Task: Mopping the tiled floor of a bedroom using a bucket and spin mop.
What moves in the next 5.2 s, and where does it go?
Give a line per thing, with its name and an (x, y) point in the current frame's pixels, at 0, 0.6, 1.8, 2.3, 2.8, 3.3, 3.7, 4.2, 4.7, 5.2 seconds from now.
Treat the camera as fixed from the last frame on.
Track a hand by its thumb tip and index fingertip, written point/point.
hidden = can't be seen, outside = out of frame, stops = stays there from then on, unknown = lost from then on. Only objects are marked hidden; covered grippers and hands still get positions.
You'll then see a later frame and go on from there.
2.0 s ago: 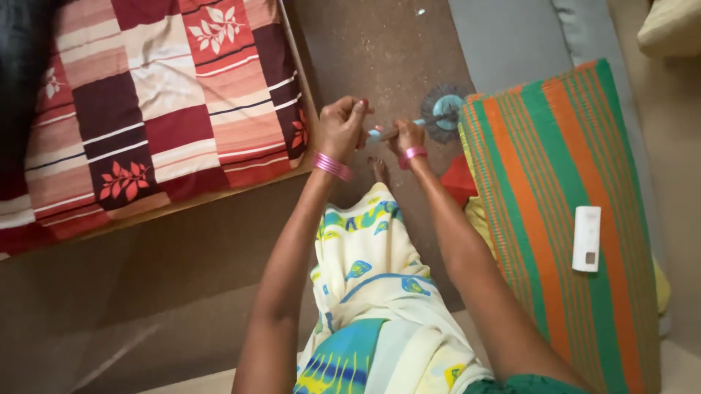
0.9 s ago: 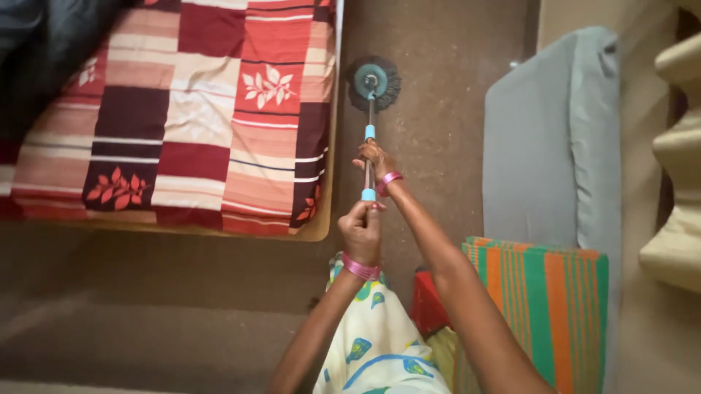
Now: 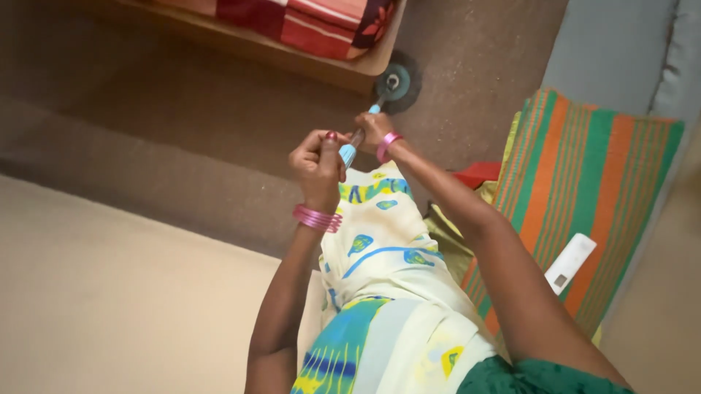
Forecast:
spin mop with blue head and metal handle: (375, 109) (371, 112) (312, 108) (277, 108) (398, 123) (363, 121) (316, 146) (316, 193) (313, 238) (361, 263)
left hand: (333, 132)/(346, 143) (323, 156)/(329, 157) (206, 96)/(211, 104) (130, 60)/(136, 66) (327, 91)/(329, 98) (273, 77)/(275, 87) (227, 99)/(227, 107) (249, 147)/(248, 153) (251, 187)/(250, 191) (301, 228)/(303, 232)
right hand: (345, 133)/(361, 129) (351, 133)/(361, 133) (302, 135)/(305, 129) (255, 116)/(266, 122) (369, 128)/(379, 136) (340, 125)/(346, 131) (306, 142)/(304, 143) (307, 188)/(311, 186) (303, 223)/(304, 222) (339, 252)/(344, 250)

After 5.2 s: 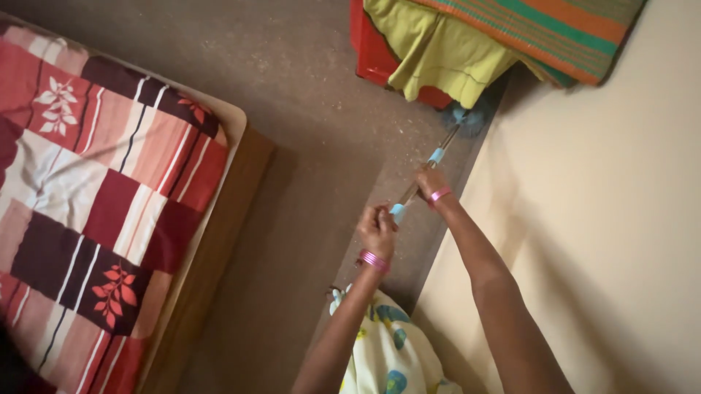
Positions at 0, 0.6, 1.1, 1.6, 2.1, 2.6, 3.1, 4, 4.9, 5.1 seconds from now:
spin mop with blue head and metal handle: (436, 156) (443, 153) (392, 267) (320, 384) (337, 308) (299, 240) (204, 303) outside (295, 342) (270, 359)
left hand: (386, 211)/(390, 209) (385, 206)/(396, 210) (320, 332)/(330, 338) outside (252, 382)/(263, 389) (210, 312)/(223, 319) outside outside outside outside
right hand: (424, 188)/(422, 182) (416, 183)/(424, 180) (370, 278)/(373, 275) (310, 352)/(312, 352) (328, 297)/(329, 296) (299, 248)/(300, 248) (230, 304)/(229, 303) outside (307, 335)/(307, 331) (287, 335)/(289, 333)

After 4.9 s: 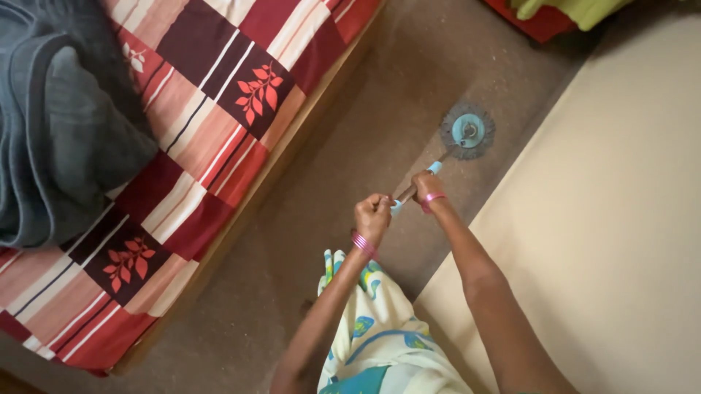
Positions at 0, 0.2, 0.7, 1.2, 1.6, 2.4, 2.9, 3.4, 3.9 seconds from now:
spin mop with blue head and metal handle: (435, 167) (408, 178) (270, 258) (200, 335) (270, 275) (418, 261) (319, 306) outside (212, 356)
left hand: (387, 197)/(393, 204) (352, 208)/(361, 216) (191, 350)/(203, 350) outside (163, 354)/(173, 357) (360, 300)/(364, 308) (240, 380)/(250, 385) outside outside
right hand: (416, 189)/(417, 185) (392, 190)/(394, 188) (270, 271)/(269, 266) (204, 333)/(203, 328) (262, 273)/(263, 271) (394, 269)/(396, 264) (311, 294)/(313, 291) outside/(187, 389) (221, 346)/(219, 344)

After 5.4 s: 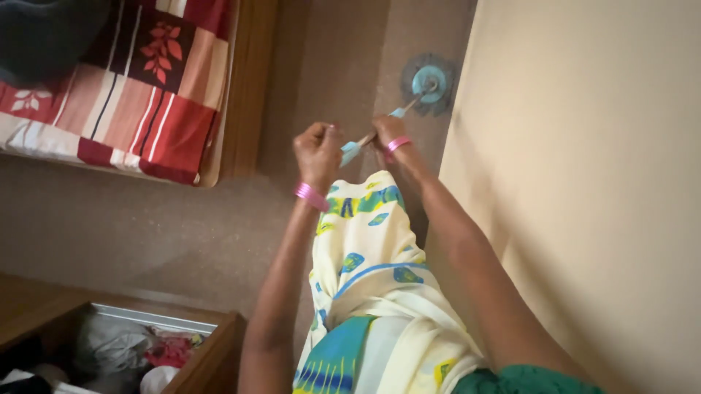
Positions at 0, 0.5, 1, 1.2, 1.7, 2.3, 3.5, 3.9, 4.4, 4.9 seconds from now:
spin mop with blue head and metal handle: (398, 113) (379, 178) (375, 76) (350, 39) (283, 57) (224, 239) (314, 145) (340, 152) (267, 248) (228, 335)
left hand: (332, 125)/(338, 133) (287, 182)/(299, 188) (293, 57)/(304, 71) (284, 47)/(296, 60) (220, 123)/(235, 128) (170, 353)/(179, 343) (274, 210)/(283, 211) (289, 210)/(297, 211) (211, 339)/(222, 339) outside
right hand: (373, 123)/(375, 128) (346, 165)/(350, 171) (340, 100)/(349, 96) (339, 73)/(342, 73) (294, 100)/(291, 99) (248, 253)/(246, 252) (326, 167)/(322, 165) (348, 175)/(346, 169) (282, 257)/(280, 252) (246, 327)/(244, 324)

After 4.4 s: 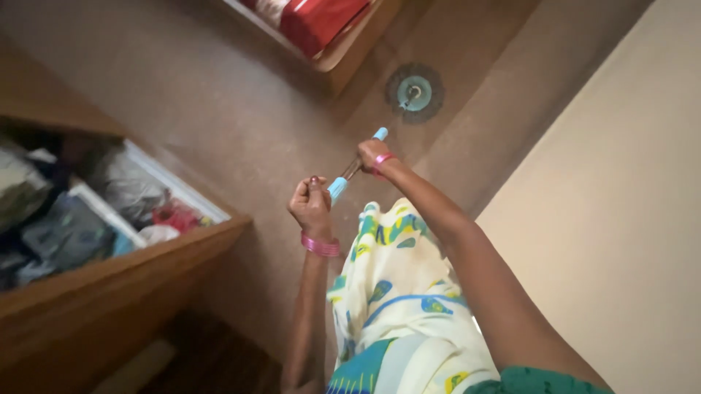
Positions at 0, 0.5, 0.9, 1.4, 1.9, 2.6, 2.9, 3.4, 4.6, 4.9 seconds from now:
spin mop with blue head and metal handle: (380, 135) (310, 193) (373, 168) (488, 155) (428, 195) (339, 250) (375, 231) (463, 207) (416, 304) (409, 218)
left hand: (313, 177)/(323, 182) (215, 253)/(227, 256) (293, 200)/(298, 205) (437, 177)/(441, 185) (365, 221)/(370, 226) (250, 306)/(257, 311) (300, 279)/(305, 283) (416, 258)/(420, 263) (364, 324)/(368, 324) (366, 247)/(363, 255)
right hand: (364, 164)/(364, 159) (302, 209)/(301, 206) (353, 186)/(352, 182) (459, 175)/(459, 172) (403, 208)/(403, 204) (323, 253)/(324, 250) (356, 235)/(355, 233) (442, 219)/(440, 217) (378, 270)/(382, 270) (376, 208)/(379, 206)

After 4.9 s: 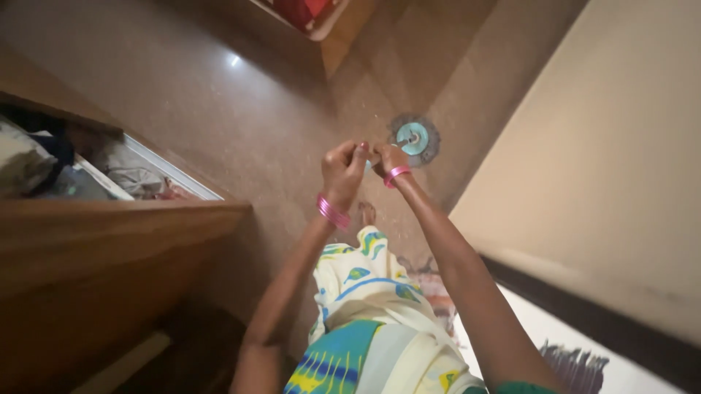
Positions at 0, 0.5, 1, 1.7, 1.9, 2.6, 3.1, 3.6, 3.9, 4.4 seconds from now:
spin mop with blue head and metal handle: (401, 143) (366, 69) (408, 25) (469, 58) (472, 55) (472, 53) (451, 34) (366, 19) (364, 32) (265, 66)
left hand: (363, 147)/(361, 160) (362, 76)/(366, 78) (485, 22)/(488, 12) (584, 90)/(611, 63) (582, 92)/(610, 69) (577, 84)/(603, 62) (551, 51)/(575, 27) outside (342, 10)/(347, 2) outside
right hand: (369, 153)/(372, 154) (365, 96)/(368, 94) outside outside outside outside (663, 55)/(680, 58) (385, 37)/(386, 34) (348, 63)/(350, 58) (285, 88)/(291, 84)

